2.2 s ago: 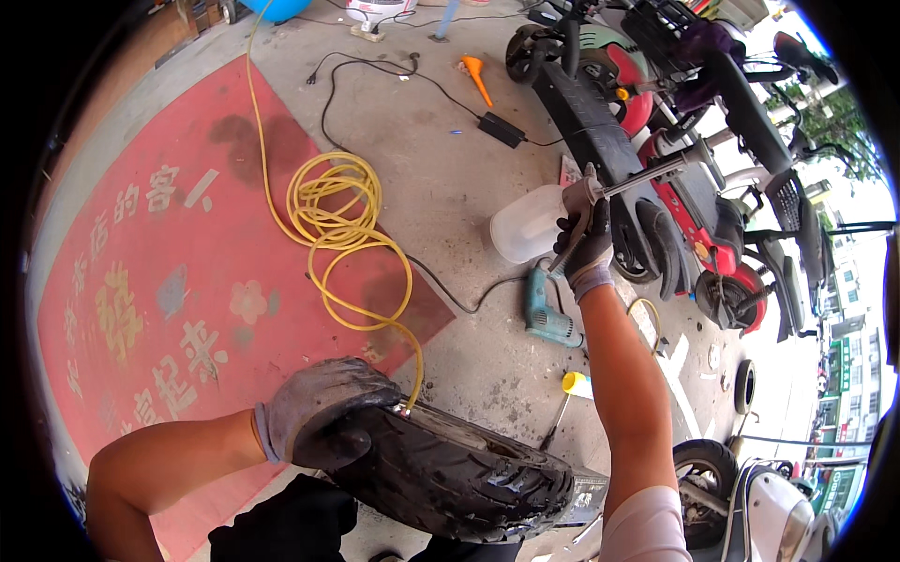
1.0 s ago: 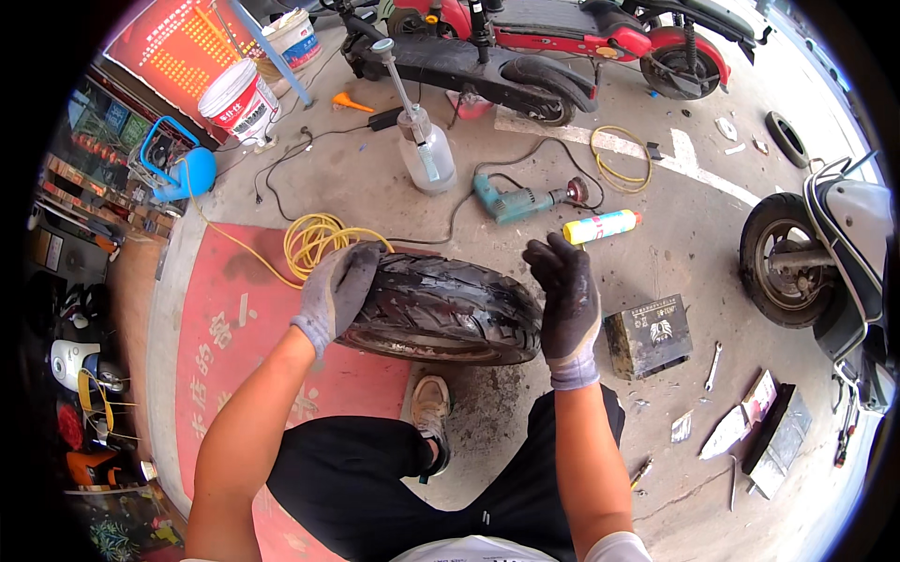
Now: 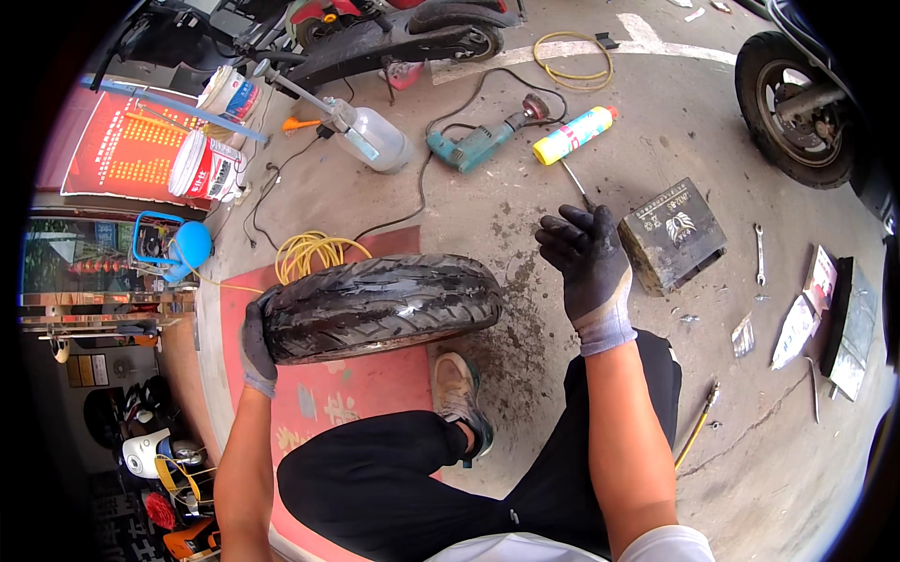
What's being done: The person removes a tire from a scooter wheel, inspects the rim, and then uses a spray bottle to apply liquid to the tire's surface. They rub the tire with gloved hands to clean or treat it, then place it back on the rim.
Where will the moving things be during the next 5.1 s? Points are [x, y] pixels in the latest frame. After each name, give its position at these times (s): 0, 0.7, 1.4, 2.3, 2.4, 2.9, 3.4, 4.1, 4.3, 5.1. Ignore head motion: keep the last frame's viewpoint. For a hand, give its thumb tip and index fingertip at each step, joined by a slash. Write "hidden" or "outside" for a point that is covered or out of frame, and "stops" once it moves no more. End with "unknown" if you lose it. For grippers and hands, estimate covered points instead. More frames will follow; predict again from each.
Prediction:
scooter wheel with black tire: [382, 308] [370, 312] [429, 267] [486, 262] [487, 264] [489, 271] [487, 265] [447, 283] [442, 289] [469, 272]
left hand: [250, 303]/[277, 291] [235, 317]/[262, 303] [352, 220]/[361, 216] [458, 256]/[492, 263] [464, 261]/[495, 268] [469, 266]/[500, 273] [459, 245]/[493, 251] [462, 297]/[464, 244] [465, 311]/[469, 247] [460, 226]/[491, 225]
right hand: [606, 209]/[561, 211] [568, 209]/[531, 220] [450, 303]/[448, 291] [500, 304]/[509, 256] [506, 304]/[514, 258] [518, 300]/[523, 258] [518, 280]/[518, 250] [505, 265]/[501, 214] [495, 295]/[458, 239] [523, 321]/[482, 251]

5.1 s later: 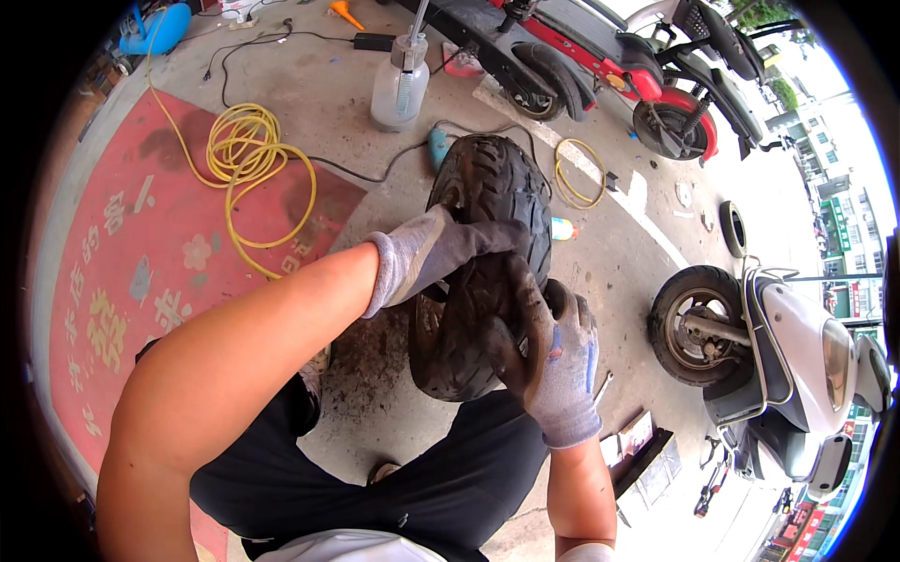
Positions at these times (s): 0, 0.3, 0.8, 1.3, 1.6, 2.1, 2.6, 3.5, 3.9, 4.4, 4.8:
left hand: [527, 234]/[513, 244] [531, 227]/[514, 238] [521, 210]/[508, 222] [510, 220]/[501, 226] [512, 236]/[511, 229] [503, 247]/[502, 239] [513, 225]/[495, 223] [518, 214]/[507, 214] [505, 202]/[498, 211] [502, 203]/[499, 213] [514, 199]/[509, 211]
right hand: [494, 337]/[519, 264] [487, 342]/[520, 269] [488, 314]/[520, 246] [555, 199]/[546, 166] [546, 243]/[538, 206] [539, 171]/[528, 149] [580, 289]/[566, 248] [547, 334]/[555, 306] [529, 334]/[535, 291] [566, 310]/[562, 288] [549, 311]/[547, 288]

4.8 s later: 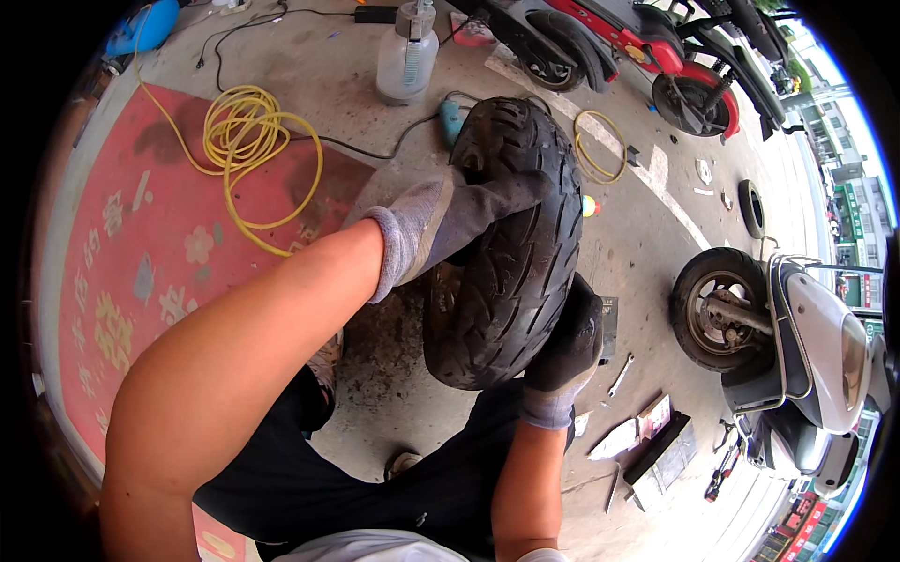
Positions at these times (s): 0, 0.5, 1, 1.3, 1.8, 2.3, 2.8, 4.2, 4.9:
scooter wheel with black tire: [506, 246] [507, 249] [503, 248] [508, 250] [497, 244] [489, 268] [480, 258] [516, 251] [507, 250]
left hand: [547, 183]/[537, 194] [560, 188]/[543, 197] [537, 187]/[529, 199] [527, 202]/[529, 203] [517, 190]/[525, 205] [536, 177]/[540, 206] [503, 133]/[531, 165] [557, 252]/[553, 234] [540, 196]/[542, 208]
right hand: [579, 303]/[577, 276] [609, 334]/[596, 289] [582, 323]/[577, 286] [548, 319]/[543, 289] [525, 308]/[556, 267] [525, 284]/[571, 243] [509, 315]/[524, 271] [569, 288]/[565, 256] [570, 288]/[529, 250]

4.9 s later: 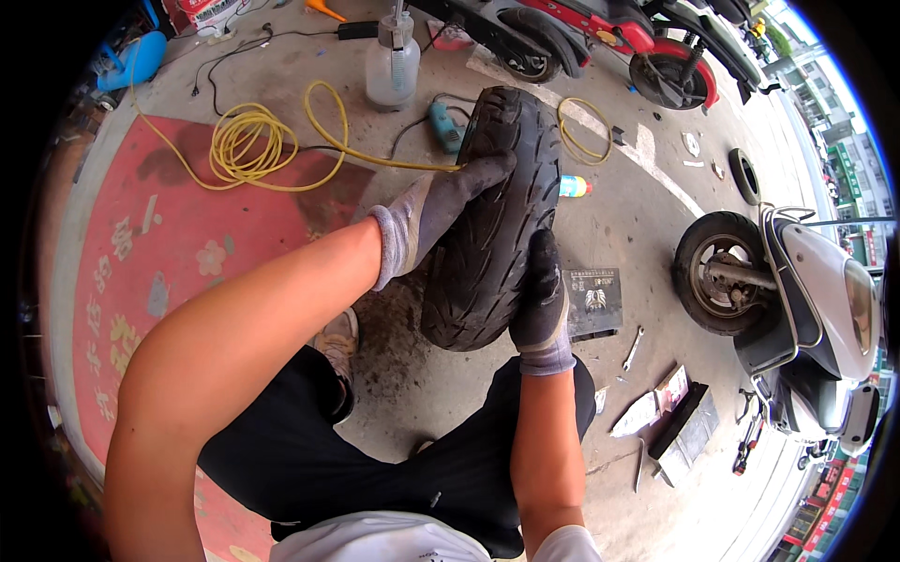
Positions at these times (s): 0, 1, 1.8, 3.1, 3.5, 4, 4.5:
scooter wheel with black tire: [492, 221] [488, 243] [497, 211] [509, 231] [509, 230] [507, 218] [505, 208]
left hand: [512, 166]/[520, 180] [513, 178]/[526, 191] [520, 185]/[524, 182] [542, 163]/[541, 196] [543, 146]/[537, 179] [526, 165]/[521, 189] [520, 228]/[527, 219]
right hand: [555, 246]/[515, 221] [521, 267]/[550, 224] [543, 276]/[527, 237] [541, 270]/[567, 229] [560, 281]/[535, 242] [559, 260]/[543, 215] [508, 269]/[514, 253]

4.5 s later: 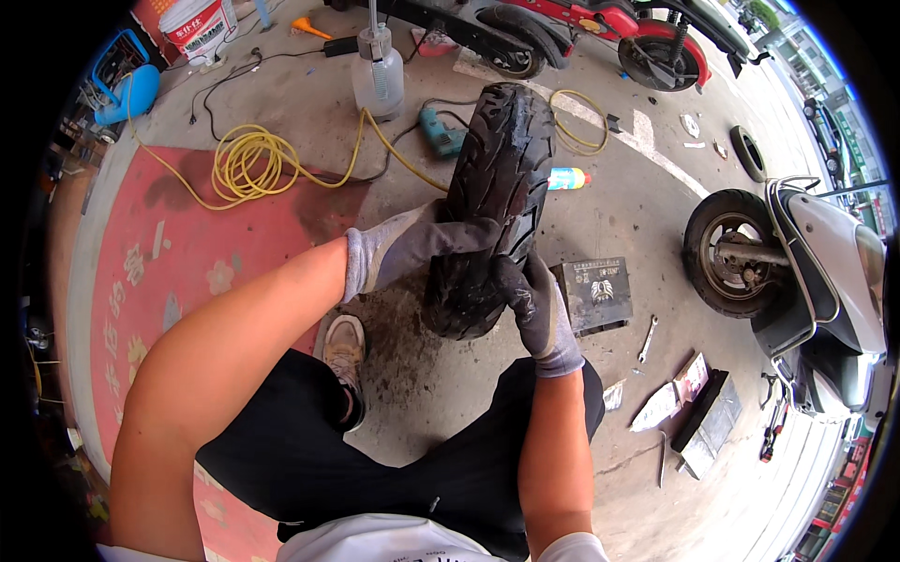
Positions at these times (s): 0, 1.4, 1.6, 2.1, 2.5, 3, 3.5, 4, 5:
scooter wheel with black tire: [491, 211] [496, 230] [498, 229] [505, 219] [494, 226] [477, 250] [482, 241] [506, 227] [515, 217]
left hand: [502, 228]/[514, 219] [518, 183]/[525, 202] [521, 207]/[527, 203] [495, 286]/[512, 256] [511, 257]/[523, 244] [526, 154]/[533, 187] [525, 161]/[530, 195] [538, 131]/[561, 164] [511, 119]/[513, 147]
right hand: [499, 270]/[507, 255] [538, 274]/[521, 240] [537, 282]/[529, 236] [541, 267]/[532, 231] [516, 276]/[512, 253] [538, 267]/[529, 235] [534, 266]/[535, 231] [467, 310]/[522, 246] [488, 294]/[520, 243]

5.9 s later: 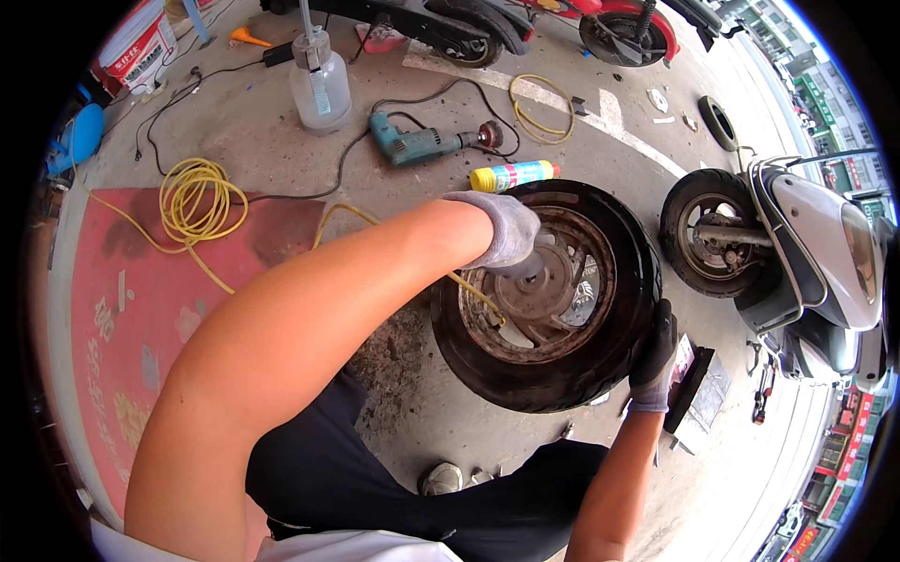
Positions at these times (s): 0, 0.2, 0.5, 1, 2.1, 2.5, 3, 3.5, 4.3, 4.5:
scooter wheel with black tire: [546, 295] [558, 296] [559, 283] [584, 294] stops
left hand: [531, 259]/[506, 241] [472, 318]/[453, 293] [474, 274]/[456, 260] [511, 261]/[468, 239] [587, 275]/[560, 331] [506, 349]/[497, 350] [474, 365]/[463, 361] [470, 367]/[456, 361] [463, 366]/[447, 356] [463, 376]/[447, 365]
right hand: [650, 320]/[657, 296] [654, 317]/[652, 302] [651, 303]/[633, 302] [655, 368]/[651, 373] [633, 448]/[623, 416] [613, 434]/[606, 439] [585, 439]/[583, 441] [627, 428]/[630, 425] [626, 422]/[626, 421] [628, 412]/[626, 413]

